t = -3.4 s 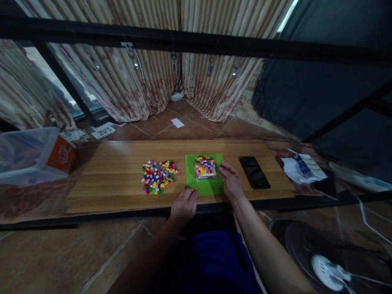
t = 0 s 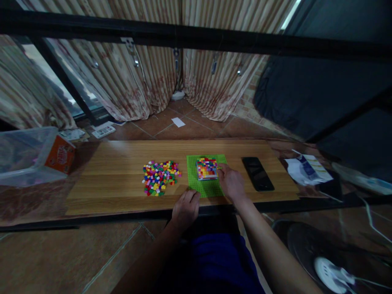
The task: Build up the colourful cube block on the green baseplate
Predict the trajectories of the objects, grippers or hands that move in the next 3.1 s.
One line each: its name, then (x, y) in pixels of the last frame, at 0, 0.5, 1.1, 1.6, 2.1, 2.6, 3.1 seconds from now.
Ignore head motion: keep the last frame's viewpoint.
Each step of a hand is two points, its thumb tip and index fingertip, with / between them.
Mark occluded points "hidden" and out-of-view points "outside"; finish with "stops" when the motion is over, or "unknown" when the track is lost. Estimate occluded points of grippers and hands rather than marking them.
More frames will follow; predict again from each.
small building brick: hidden hidden hidden hidden hidden (162, 186) (213, 174)
right hand: (219, 170)/(218, 166) (221, 167)/(221, 165) (217, 165)/(215, 167) (218, 165)/(215, 167) (168, 188)/(164, 189) (164, 188)/(162, 193) (213, 176)/(211, 176)

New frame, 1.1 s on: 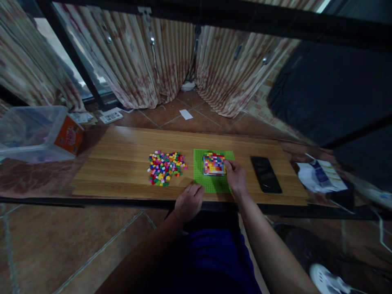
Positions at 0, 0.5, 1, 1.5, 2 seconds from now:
small building brick: hidden hidden hidden (167, 176) (220, 170)
right hand: (225, 161)/(222, 163) (226, 161)/(222, 163) (173, 179)/(169, 179) (168, 178)/(166, 183) (221, 171)/(218, 171)

